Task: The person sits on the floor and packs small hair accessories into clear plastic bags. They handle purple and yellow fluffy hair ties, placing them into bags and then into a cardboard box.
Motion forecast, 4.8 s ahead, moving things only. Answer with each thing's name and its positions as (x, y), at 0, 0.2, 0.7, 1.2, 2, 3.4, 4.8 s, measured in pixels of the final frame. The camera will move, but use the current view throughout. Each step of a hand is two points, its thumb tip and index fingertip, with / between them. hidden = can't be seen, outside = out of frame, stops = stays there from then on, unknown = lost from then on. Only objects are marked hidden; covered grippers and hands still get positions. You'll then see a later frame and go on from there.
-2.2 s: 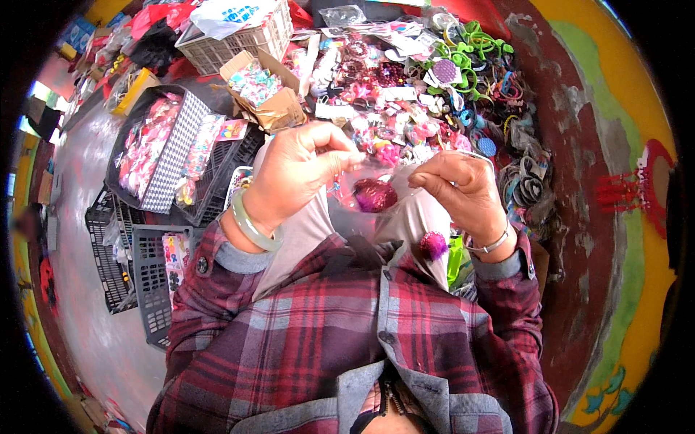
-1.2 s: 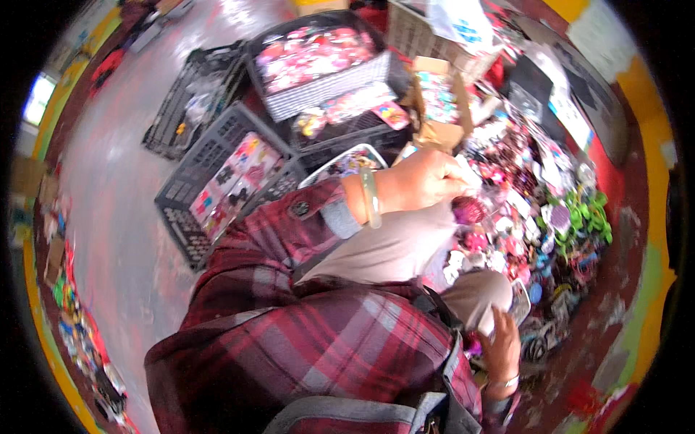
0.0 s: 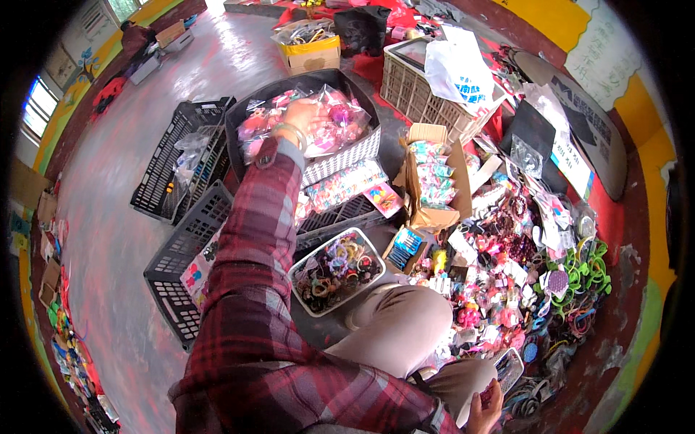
glittery pink hat clip with purple fluff: hidden hidden hidden hidden (482, 398) (482, 356) (474, 360)
left hand: (318, 104)/(323, 106) (326, 95)/(328, 97) (349, 116)/(348, 103) (344, 109)/(339, 104) (499, 413)/(501, 409) (486, 354)/(492, 348) (485, 362)/(488, 356)
right hand: (477, 394)/(496, 380) (472, 390)/(492, 374) (474, 385)/(493, 369) (492, 397)/(506, 384) (478, 422)/(527, 412) outside (468, 433)/(466, 432)

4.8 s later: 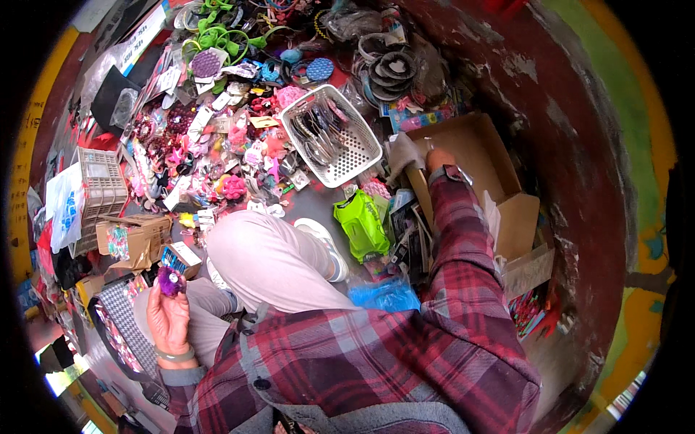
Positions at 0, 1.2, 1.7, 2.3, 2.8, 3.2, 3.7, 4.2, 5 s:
glittery pink hat clip with purple fluff: (170, 281) (177, 297) (162, 370) (151, 366) (155, 375) (175, 373) (151, 384) (155, 378) (162, 372)
small clear self-seal plastic bag: hidden (407, 95) (121, 302) (149, 359) (130, 346) (165, 352) (133, 353) (143, 285) (151, 350)
left hand: (156, 285)/(161, 269) (153, 292)/(168, 277) (136, 350)/(154, 344) (120, 350)/(126, 330) (126, 359)/(134, 341) (155, 357)/(161, 344) (132, 367)/(146, 360) (127, 358)/(140, 347) (130, 354)/(137, 335)
right hand: (431, 158)/(432, 158) (431, 117)/(417, 116) (128, 304)/(123, 297) (190, 373)/(168, 371) (152, 356)/(128, 355) (157, 344)/(156, 338) (123, 340)/(133, 340) (124, 263)/(129, 262) (147, 342)/(136, 324)

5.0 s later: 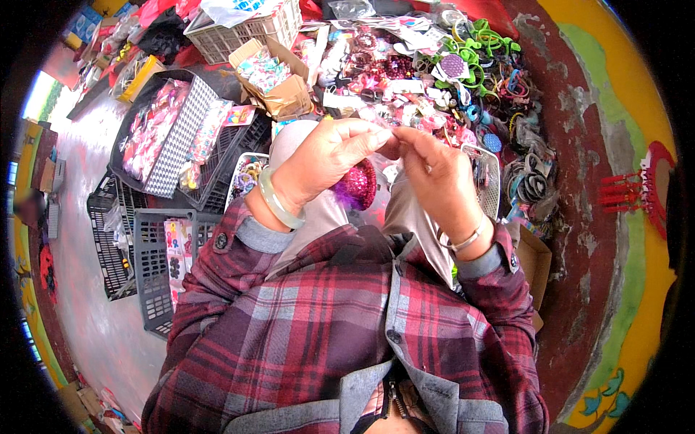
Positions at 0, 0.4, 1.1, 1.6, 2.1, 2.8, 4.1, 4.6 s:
glittery pink hat clip with purple fluff: (355, 186) (350, 181) (365, 184) (371, 193) (370, 163) hidden (418, 143) (400, 148)
small clear self-seal plastic bag: (389, 161) (393, 159) (393, 160) (398, 154) (374, 121) (392, 135) (389, 127) (391, 143)
left hand: (385, 134)/(395, 138) (376, 132)/(389, 136) (383, 149)/(397, 153) (389, 153)/(398, 160) (366, 125)/(376, 127) (373, 142)/(374, 134) (369, 123)/(343, 82) (346, 132)/(360, 128)
right hand: (399, 152)/(400, 132) (429, 135)/(414, 134) (407, 158)/(400, 150) (410, 142)/(409, 129) (387, 165)/(384, 165) (427, 160)/(423, 150) (440, 139)/(430, 139) (427, 146)/(413, 145)

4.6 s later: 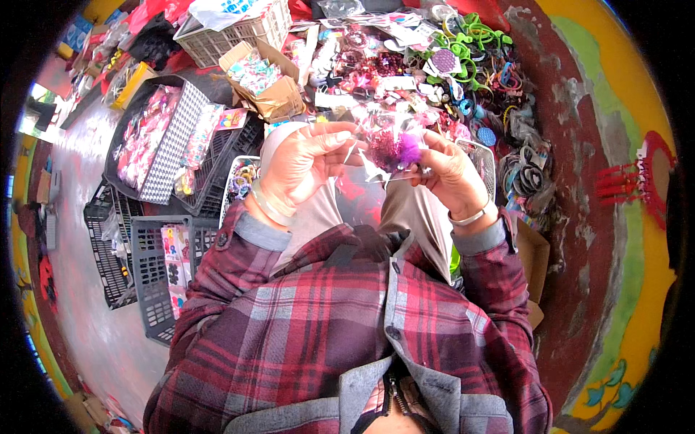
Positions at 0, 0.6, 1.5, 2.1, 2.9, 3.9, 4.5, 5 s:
glittery pink hat clip with purple fluff: (393, 148) (400, 133) (372, 137) (371, 153) (384, 153) (380, 146) (383, 174) (376, 166)
small clear self-seal plastic bag: (383, 143) (392, 136) (365, 135) (374, 141) (379, 141) (373, 137) (378, 177) (381, 160)
left hand: (338, 133)/(352, 128) (300, 112)/(346, 109) (359, 153)/(367, 121) (360, 155)/(372, 140) (363, 145)/(383, 150) (379, 164)/(396, 173) (355, 146)/(374, 147) (348, 135)/(375, 144)
right hand: (420, 145)/(406, 144) (420, 147)/(411, 142) (388, 158)/(390, 164) (398, 165)/(395, 155) (394, 167)/(396, 167) (397, 161)/(402, 169) (406, 164)/(401, 161) (430, 137)/(426, 137)

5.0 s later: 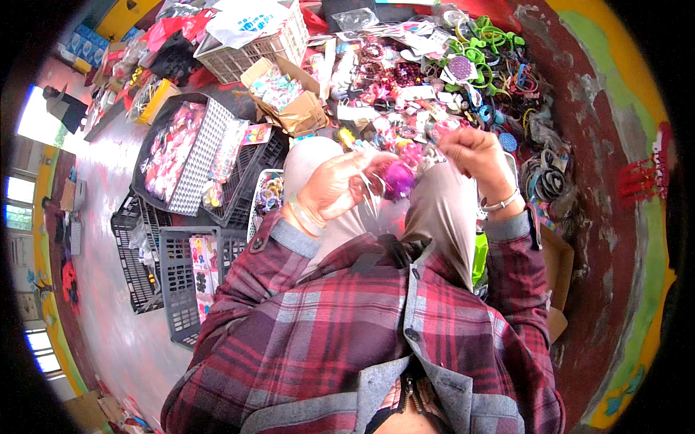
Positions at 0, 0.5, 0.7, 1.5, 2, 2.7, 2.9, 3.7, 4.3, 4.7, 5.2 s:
glittery pink hat clip with purple fluff: (395, 177) (401, 153) (414, 154) (403, 172) (401, 175) (402, 189) (401, 187) stops
small clear self-seal plastic bag: (400, 171) (396, 158) (408, 144) (404, 155) (402, 160) (403, 183) (402, 183) (404, 173) stops
left hand: (367, 149)/(393, 156) (364, 145)/(385, 134) (374, 145)/(381, 132) (374, 141)/(380, 141) (376, 137)/(393, 142) (401, 162)/(413, 159) (400, 167)/(413, 162) (390, 157)/(406, 156) (388, 172)/(399, 172) (387, 172)/(396, 170) (369, 150)/(388, 152)
right hand: (446, 147)/(443, 147) (433, 135)/(415, 128) (438, 139)/(422, 134) (431, 148)/(416, 150) (430, 153)/(417, 151) (416, 164)/(412, 153) (415, 173)/(412, 159) (456, 143)/(456, 137) (405, 184)/(412, 180) (412, 181)/(419, 178) (487, 139)/(483, 139)

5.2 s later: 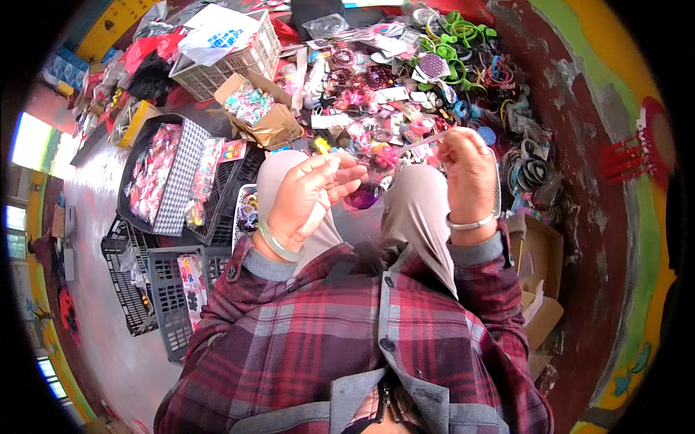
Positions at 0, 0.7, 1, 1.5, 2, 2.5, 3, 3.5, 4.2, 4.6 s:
glittery pink hat clip with purple fluff: (362, 194) (333, 180) (347, 188) (365, 195) (372, 205) (367, 198) (360, 195) (356, 207) (362, 215) (340, 163)
small clear self-seal plastic bag: (366, 184) (335, 162) (351, 173) (368, 178) (373, 190) (371, 187) (363, 189) (361, 200) (365, 209) (352, 162)
left hand: (331, 160)/(350, 161) (290, 151)/(310, 147) (310, 152)/(330, 152) (337, 163)/(353, 157) (333, 167)/(350, 157) (339, 168)/(353, 161) (352, 181)/(362, 165) (355, 183)/(363, 183) (344, 166)/(356, 174) (289, 139)/(303, 138)
right hand: (451, 137)/(448, 137) (477, 224)/(470, 218) (443, 188)/(436, 180) (399, 164)/(390, 158) (406, 159)/(395, 153) (412, 160)/(401, 161) (377, 182)/(378, 171) (381, 190)/(380, 184) (401, 174)/(400, 177) (428, 151)/(398, 152)

